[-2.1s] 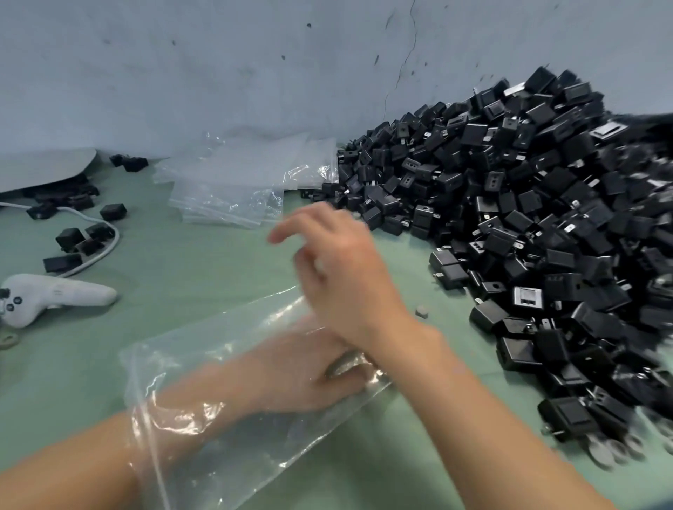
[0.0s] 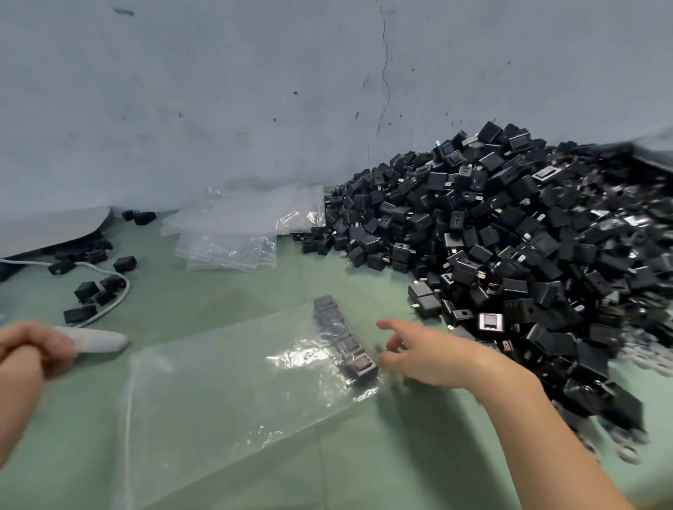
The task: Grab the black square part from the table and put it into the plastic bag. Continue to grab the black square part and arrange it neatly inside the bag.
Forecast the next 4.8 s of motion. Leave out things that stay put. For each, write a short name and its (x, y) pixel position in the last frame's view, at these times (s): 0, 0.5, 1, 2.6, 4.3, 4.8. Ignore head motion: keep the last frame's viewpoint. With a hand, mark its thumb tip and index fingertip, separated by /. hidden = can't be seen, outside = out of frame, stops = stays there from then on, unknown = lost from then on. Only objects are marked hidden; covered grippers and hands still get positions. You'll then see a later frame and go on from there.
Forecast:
clear zip plastic bag: (242, 394) (242, 394) (242, 394) (242, 394) (277, 385) (279, 384)
handful of black plug adapters: hidden hidden (403, 289) (306, 335) (177, 446) (213, 415)
black plug adapter: hidden hidden (381, 268) (152, 300) (195, 370) (234, 349)
right hand: (375, 354)/(371, 317) (399, 306)/(404, 277) (391, 297)/(394, 275) (324, 316)/(320, 324) (110, 426)/(109, 442) (162, 387)/(137, 392)

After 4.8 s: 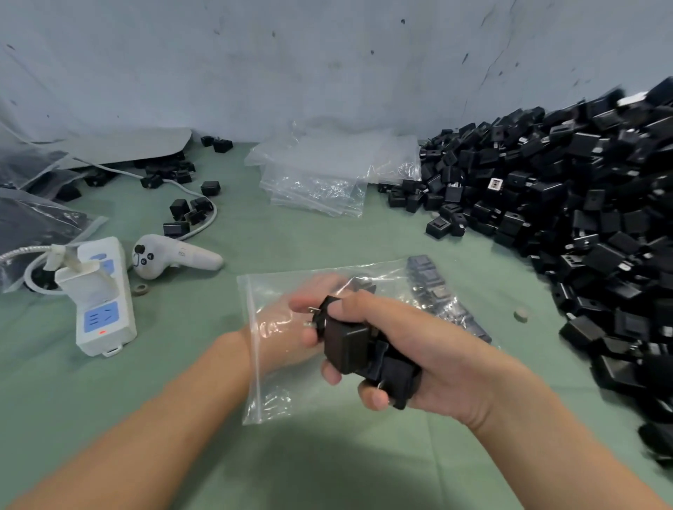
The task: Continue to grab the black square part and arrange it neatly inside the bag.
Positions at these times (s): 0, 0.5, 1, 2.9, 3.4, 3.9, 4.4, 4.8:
clear zip plastic bag: (365, 334) (360, 334) (363, 331) (371, 335) (360, 341) (352, 346) (369, 340) (369, 341)
handful of black plug adapters: (366, 354) (438, 290) (486, 280) (334, 373) (327, 386) (422, 316) (514, 271) (507, 274)
black plug adapter: (345, 291) (377, 280) (405, 269) (405, 269) (405, 269) hidden hidden hidden
black plug adapter: hidden hidden hidden (309, 320) (349, 305) (385, 291) (419, 279) (420, 279)
right hand: (316, 316)/(285, 314) (409, 248)/(373, 250) (463, 230)/(459, 253) (286, 357)/(269, 339) (264, 377)/(239, 344) (370, 270)/(353, 253) (499, 221)/(496, 231) (492, 228)/(492, 236)

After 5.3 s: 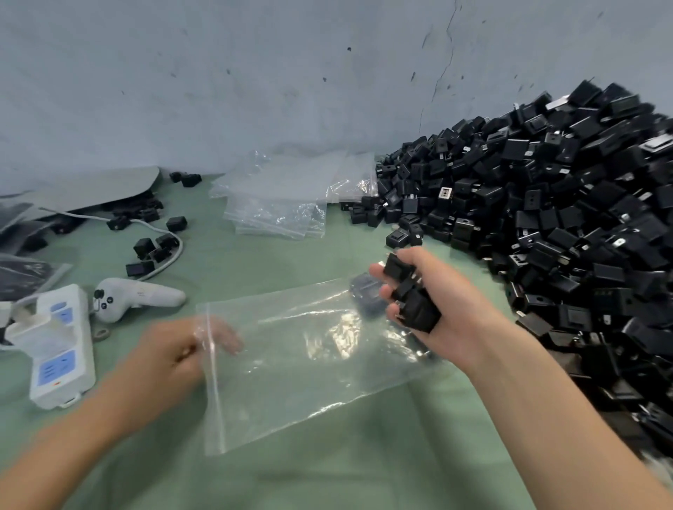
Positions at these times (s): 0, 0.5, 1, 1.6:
clear zip plastic bag: (316, 358) (289, 380) (289, 380) (280, 374)
handful of black plug adapters: (410, 294) (311, 376) (373, 336) hidden
black plug adapter: hidden (267, 305) (195, 392) (234, 375)
left hand: (216, 343)/(246, 343) (275, 320)/(268, 297) (195, 387)/(205, 360) (224, 396)/(241, 369)
right hand: (391, 256)/(384, 267) (280, 282)/(243, 319) (343, 285)/(326, 284) (243, 372)/(205, 332)

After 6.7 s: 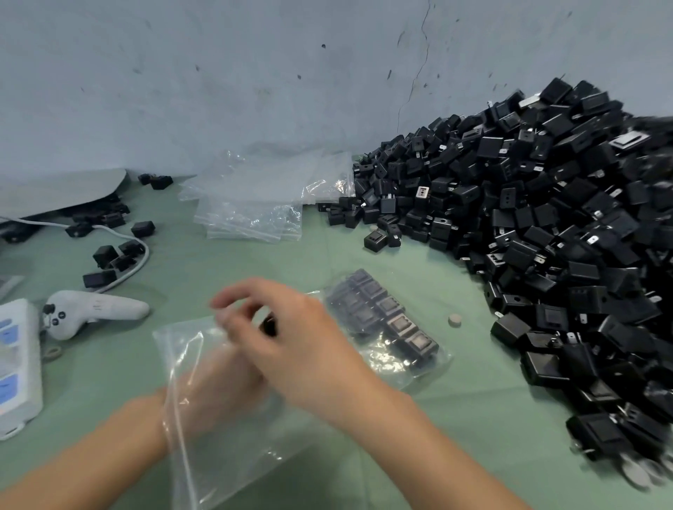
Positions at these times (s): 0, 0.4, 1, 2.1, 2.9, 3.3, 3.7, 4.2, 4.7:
clear zip plastic bag: hidden (293, 394) (293, 394) (300, 382) (286, 395) (291, 392) (295, 392) (295, 395) (282, 364)
handful of black plug adapters: (270, 326) (312, 337) (290, 351) hidden hidden hidden hidden hidden hidden
black plug adapter: hidden hidden (123, 346) (201, 414) (317, 374) (365, 357) (375, 340) (383, 337) (368, 342)
right hand: (223, 312)/(210, 306) (300, 283)/(291, 278) (267, 297)/(251, 293) (198, 400)/(181, 374) (190, 373)/(157, 348) (417, 303)/(416, 296) (399, 316)/(410, 328) (407, 322)/(416, 330) (381, 273)/(370, 261)

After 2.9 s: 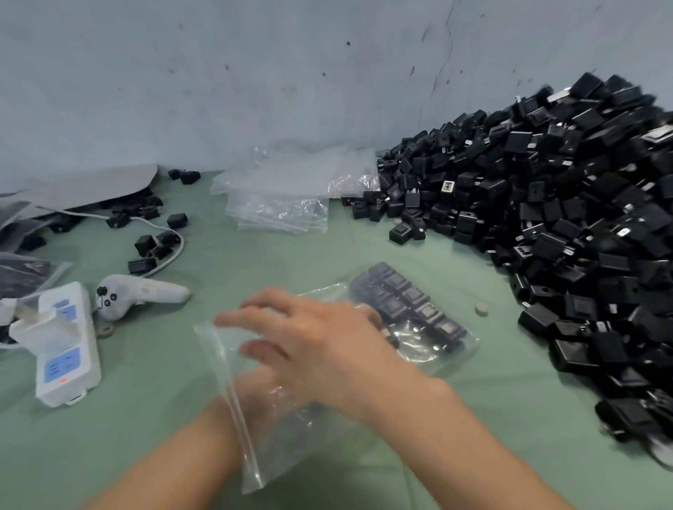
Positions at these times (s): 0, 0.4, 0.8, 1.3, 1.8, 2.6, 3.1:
clear zip plastic bag: (331, 368) (326, 372) (328, 373) (328, 376) (318, 346) (313, 350) (323, 347)
black plug adapter: (354, 353) (398, 340) (408, 325) (415, 322) (401, 326) hidden hidden
black plug adapter: hidden hidden hidden hidden hidden (238, 281) (231, 363)
right hand: (246, 346)/(217, 322) (445, 292)/(443, 286) (428, 304)/(438, 316) (436, 310)/(444, 319) (415, 262)/(402, 250) (291, 279)/(288, 261) (278, 335)/(261, 292)

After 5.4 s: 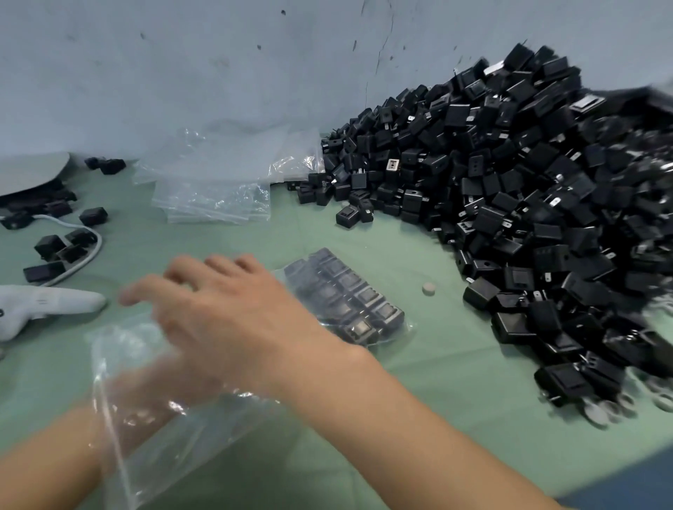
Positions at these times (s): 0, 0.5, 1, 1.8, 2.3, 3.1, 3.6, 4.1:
clear zip plastic bag: hidden (249, 371) (282, 345) stops
handful of black plug adapters: hidden hidden hidden (387, 205) (390, 206) (360, 173) (440, 215) (443, 230)
right hand: (170, 313)/(127, 284) (310, 283)/(299, 274) (379, 238)/(371, 232) (398, 228)/(387, 225) (404, 228)/(390, 228) (399, 205)/(391, 207) (447, 194)/(422, 190) (446, 197)/(427, 197)

